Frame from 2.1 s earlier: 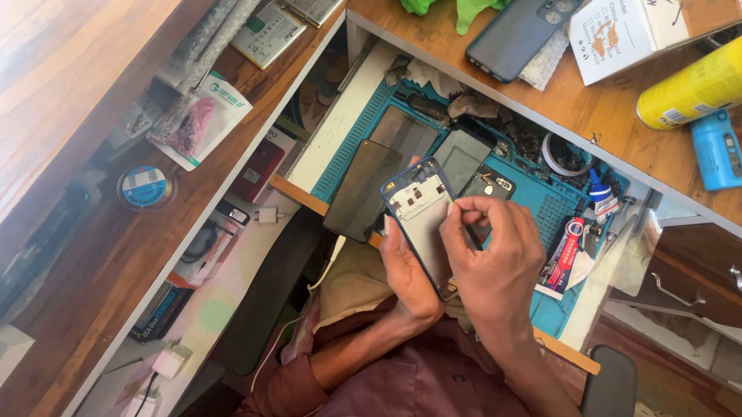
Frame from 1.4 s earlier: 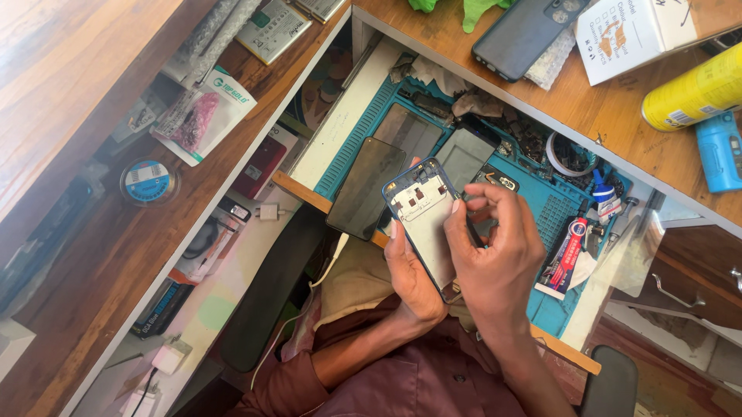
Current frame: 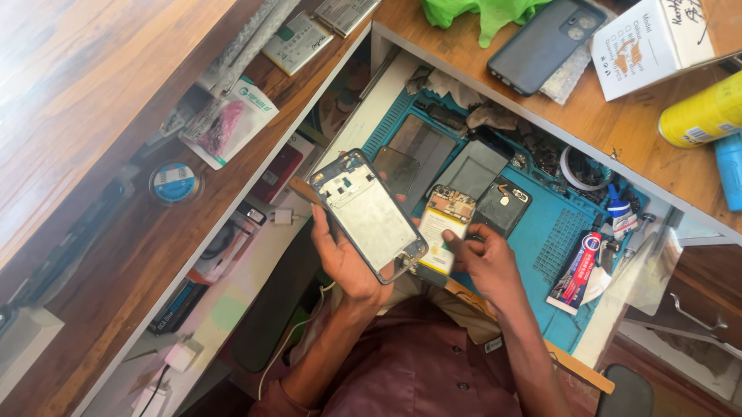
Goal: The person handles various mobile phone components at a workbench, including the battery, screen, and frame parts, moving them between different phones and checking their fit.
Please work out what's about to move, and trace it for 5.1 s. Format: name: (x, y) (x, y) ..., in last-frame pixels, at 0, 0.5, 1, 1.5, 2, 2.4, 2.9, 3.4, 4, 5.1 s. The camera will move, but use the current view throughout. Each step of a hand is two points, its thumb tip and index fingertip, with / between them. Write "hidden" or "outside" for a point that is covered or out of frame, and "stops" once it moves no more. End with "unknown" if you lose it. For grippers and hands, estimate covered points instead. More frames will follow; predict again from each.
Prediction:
blue phone frame with silver inner plate: (368, 215) (428, 227) (447, 226) (446, 226) (442, 224) (442, 225) (454, 226) (463, 231) (459, 232) (469, 238)
phone screen assembly with battery: (443, 233) (586, 200) (501, 208) (476, 203) (463, 198) (463, 199) (645, 197) (520, 186) (513, 194) (518, 202)
left hand: (313, 211)/(357, 168) (374, 210)/(427, 180) (391, 206)/(443, 176) (398, 212)/(435, 183) (401, 213)/(435, 181) (399, 211)/(441, 190) (393, 204)/(461, 179) (403, 214)/(445, 189) (399, 215)/(445, 194) (402, 213)/(469, 203)
right hand: (446, 235)/(448, 232) (580, 215)/(607, 167) (498, 223)/(535, 161) (478, 229)/(500, 171) (473, 240)/(481, 182) (469, 229)/(484, 174) (675, 206)/(646, 192) (552, 199)/(514, 185) (542, 206)/(508, 190) (546, 212)/(517, 179)

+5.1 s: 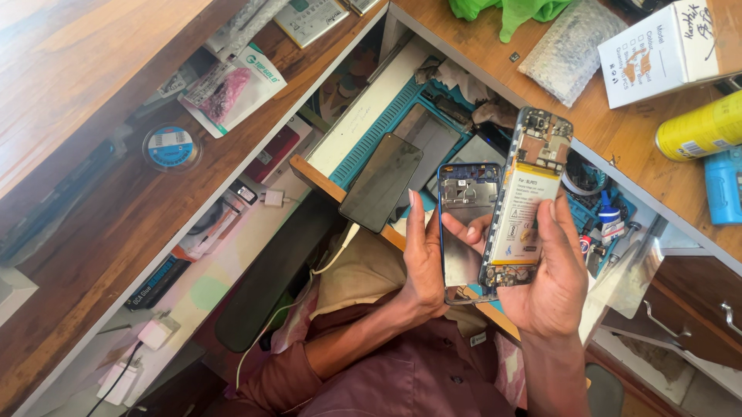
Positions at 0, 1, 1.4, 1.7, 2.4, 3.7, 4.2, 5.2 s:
blue phone frame with silver inner plate: (467, 233) (454, 224) (453, 222) (449, 220) (448, 217) (465, 223) (452, 208) (480, 252)
phone screen assembly with battery: (526, 198) (593, 189) (502, 210) (490, 203) (470, 193) (478, 223) (456, 207) (482, 255)
left hand: (404, 203)/(470, 199) (396, 196)/(470, 189) (396, 203)/(441, 184) (398, 209)/(429, 184) (415, 213)/(432, 183) (481, 213)/(492, 193) (450, 198)/(472, 167) (468, 237)/(464, 250)
right hand: (553, 210)/(527, 175) (600, 202)/(608, 184) (499, 217)/(523, 177) (490, 215)/(509, 178) (470, 222)/(488, 172) (483, 237)/(506, 185) (508, 257)/(496, 242) (534, 231)/(535, 208)

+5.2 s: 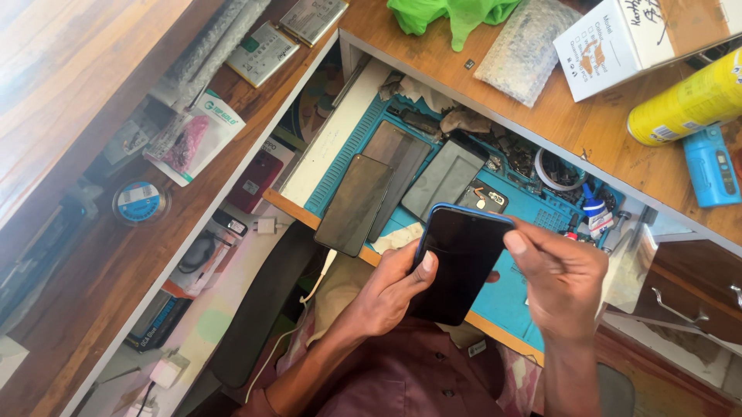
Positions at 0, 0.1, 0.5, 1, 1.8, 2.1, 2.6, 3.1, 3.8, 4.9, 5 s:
blue phone frame with silver inner plate: (457, 262) (461, 259) (463, 260) (473, 245) (458, 236) (457, 232) (458, 237) (414, 194) (429, 208) (492, 219) (493, 214)
phone screen assembly with battery: (459, 265) (463, 262) (465, 266) (476, 252) (458, 239) (457, 234) (458, 239) (419, 192) (432, 204) hidden hidden
left hand: (441, 249)/(444, 259) (440, 258)/(462, 251) (451, 269)/(457, 259) (467, 264)/(468, 256) (425, 209)/(469, 193) (424, 208)/(450, 178) (436, 224)/(452, 188) (394, 166)/(368, 113) (420, 188)/(373, 151) (464, 221)/(447, 145) (483, 246)/(462, 194)
right hand: (505, 236)/(505, 211) (509, 241)/(505, 214) (510, 254)/(499, 225) (501, 232)/(494, 209) (533, 235)/(519, 190) (492, 239)/(505, 206) (492, 235)/(509, 213) (436, 273)/(459, 226) (486, 244)/(484, 220) (536, 210)/(506, 206) (531, 213)/(503, 208)

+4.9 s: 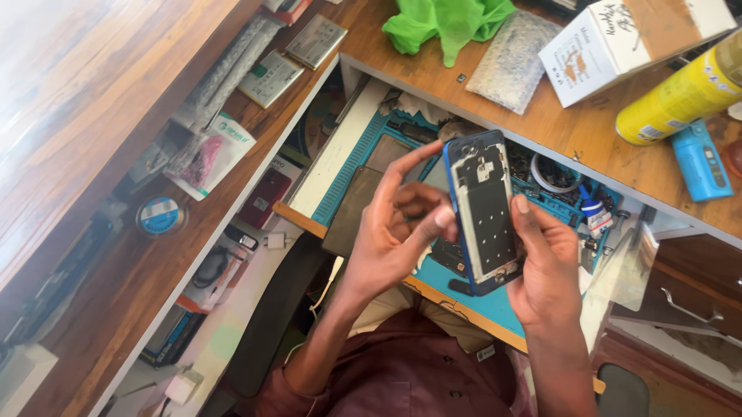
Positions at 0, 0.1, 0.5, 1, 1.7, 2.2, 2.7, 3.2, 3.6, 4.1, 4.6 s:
blue phone frame with silver inner plate: (482, 212) (486, 210) (489, 216) (486, 218) (510, 251) (496, 205) (548, 175) (547, 173) (534, 187) (532, 183) (482, 211)
phone screen assembly with battery: hidden hidden (485, 216) hidden hidden hidden (539, 173) hidden hidden hidden hidden
left hand: (453, 213)/(435, 146) (472, 236)/(452, 190) (501, 230)/(480, 230) (491, 203)/(464, 208) (451, 243)/(508, 231) (429, 130)/(473, 134) (535, 264)/(497, 261) (481, 253)/(463, 265) (473, 218)/(448, 248) (432, 174)/(440, 186) (431, 174)/(512, 178)
right hand: (525, 203)/(497, 201) (522, 207)/(495, 204) (502, 221)/(481, 210) (523, 222)/(498, 214) (527, 238)/(528, 233) (539, 225)/(509, 226) (539, 222)/(520, 177) (575, 207)/(564, 189) (563, 211)/(550, 190) (573, 201)/(558, 179) (508, 231)/(518, 223)

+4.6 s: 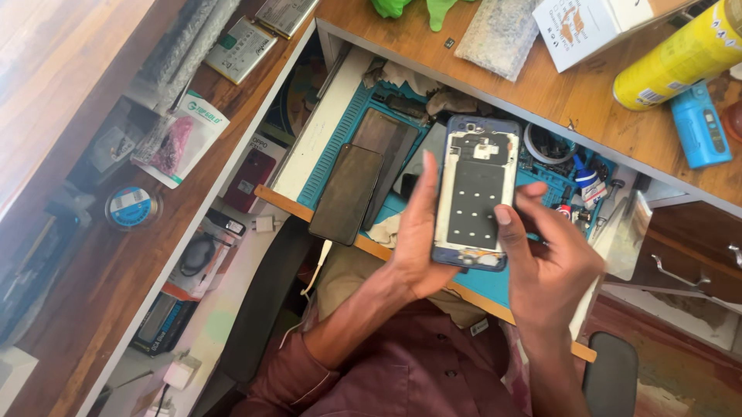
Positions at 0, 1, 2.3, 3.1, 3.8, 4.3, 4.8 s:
blue phone frame with silver inner plate: (477, 192) (445, 195) (453, 199) (474, 185) (472, 185) (466, 186) (462, 192)
phone screen assembly with battery: hidden (449, 193) (443, 199) (465, 186) (462, 186) (457, 189) (452, 193)
left hand: (422, 155)/(508, 157) (446, 165)/(451, 178) (468, 209)/(449, 142) (479, 229)/(431, 116) (474, 237)/(436, 116) (478, 244)/(438, 120) (474, 247)/(436, 129)
right hand: (505, 213)/(514, 204) (469, 250)/(482, 238) (520, 209)/(496, 175) (472, 232)/(496, 202) (465, 234)/(493, 203) (455, 244)/(482, 209) (450, 246)/(476, 209)

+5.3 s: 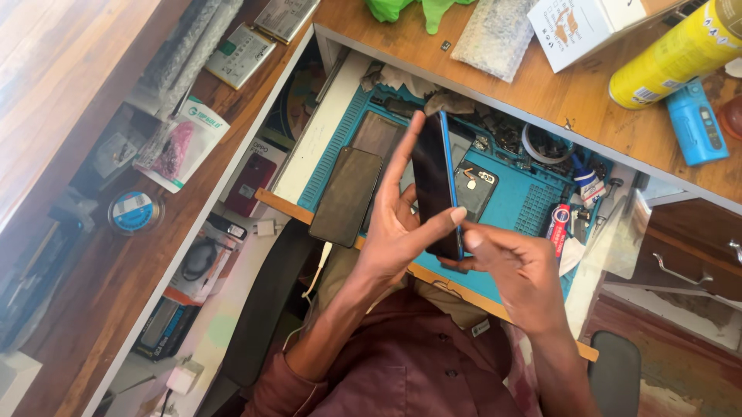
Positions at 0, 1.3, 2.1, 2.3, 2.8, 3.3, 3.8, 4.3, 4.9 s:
blue phone frame with silver inner plate: (446, 185) (435, 200) (437, 204) (437, 205) (430, 204) (433, 204) (479, 208) (509, 244) (507, 247)
phone screen assembly with battery: (436, 186) (427, 200) (430, 205) (430, 206) (424, 204) (426, 204) (478, 215) (512, 245) (511, 248)
left hand: (462, 217)/(417, 120) (461, 193)/(408, 118) (466, 198)/(407, 125) (467, 200)/(408, 126) (458, 194)/(406, 122) (464, 198)/(407, 125) (429, 184)/(374, 133) (498, 219)/(505, 201) (487, 233)/(501, 200)
right hand: (479, 239)/(459, 224) (465, 255)/(452, 232) (451, 261)/(449, 238) (450, 264)/(449, 240) (444, 259)/(438, 234) (448, 254)/(443, 230) (504, 222)/(509, 211) (537, 223)/(528, 210) (525, 217)/(515, 210)

